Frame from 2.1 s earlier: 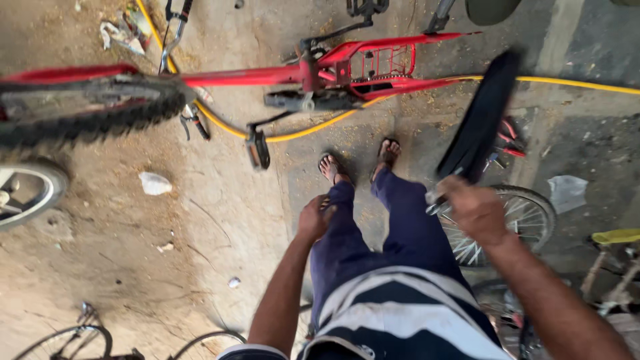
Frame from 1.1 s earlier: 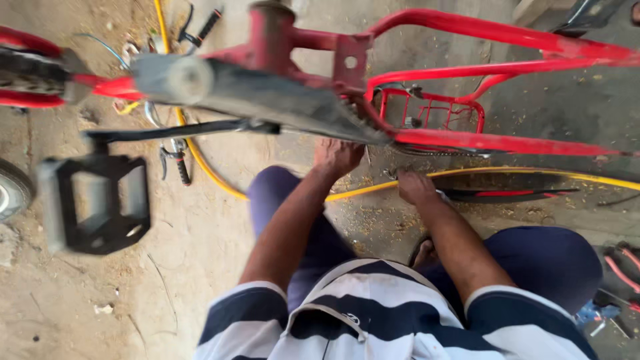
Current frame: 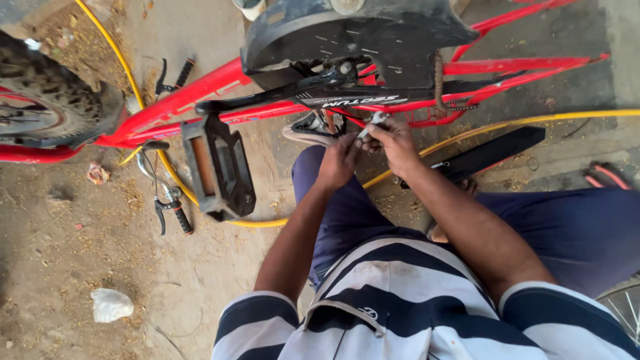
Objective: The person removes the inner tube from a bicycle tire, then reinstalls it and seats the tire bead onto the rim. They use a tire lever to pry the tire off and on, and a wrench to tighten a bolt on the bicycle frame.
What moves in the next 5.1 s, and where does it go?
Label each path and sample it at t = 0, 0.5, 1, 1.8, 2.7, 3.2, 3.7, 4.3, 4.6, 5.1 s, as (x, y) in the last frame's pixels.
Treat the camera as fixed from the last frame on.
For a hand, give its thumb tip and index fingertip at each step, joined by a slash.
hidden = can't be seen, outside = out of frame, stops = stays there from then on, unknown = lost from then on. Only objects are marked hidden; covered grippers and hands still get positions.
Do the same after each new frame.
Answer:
small silver wrench: (368, 130) (351, 119) (352, 131) hidden hidden hidden hidden hidden hidden hidden
left hand: (357, 140)/(358, 132) (350, 123)/(357, 124) (360, 127)/(359, 114) (362, 106)/(360, 105) (369, 105)/(368, 102) (377, 106)/(372, 108) (372, 99)/(362, 102) (378, 93)/(384, 104) (384, 101)/(393, 106) (358, 101)/(357, 102)
right hand: (371, 125)/(369, 127) (389, 103)/(398, 103) (389, 92)/(392, 78) (385, 94)/(391, 77) (389, 100)/(394, 85) (388, 97)/(394, 80) (375, 95)/(377, 86) (391, 103)/(389, 87) (403, 102)/(391, 89) (390, 104)/(392, 91)

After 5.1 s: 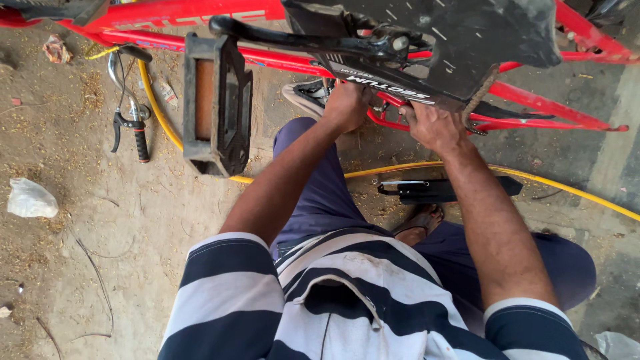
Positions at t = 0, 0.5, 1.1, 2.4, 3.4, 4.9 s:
small silver wrench: hidden hidden (380, 108) (354, 118) hidden hidden
left hand: (371, 92)/(369, 93) (376, 87)/(367, 79) (385, 106)/(388, 120) (350, 121)/(351, 137) (330, 84)/(332, 67) (330, 82)/(329, 66)
right hand: (401, 109)/(408, 97) (402, 110)/(412, 99) (408, 109)/(412, 97) (371, 122)/(368, 121) (359, 85)/(350, 86) (367, 92)/(359, 91)

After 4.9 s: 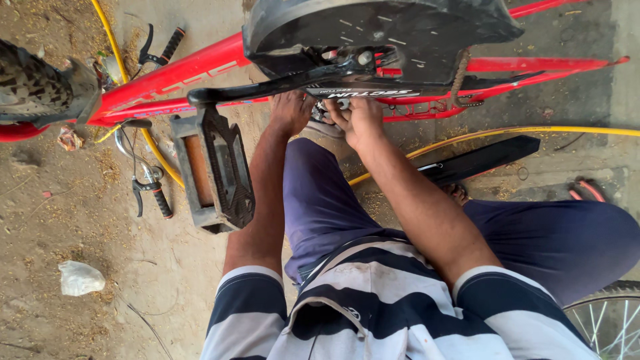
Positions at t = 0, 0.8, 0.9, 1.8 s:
small silver wrench: hidden (349, 116) (345, 109) (370, 181)
left hand: (316, 95)/(311, 80) (317, 92)/(311, 78) (317, 92)/(311, 78) (369, 83)/(373, 67)
right hand: (353, 94)/(345, 95) (358, 98)/(347, 99) (354, 95)/(344, 96) (370, 185)/(375, 185)

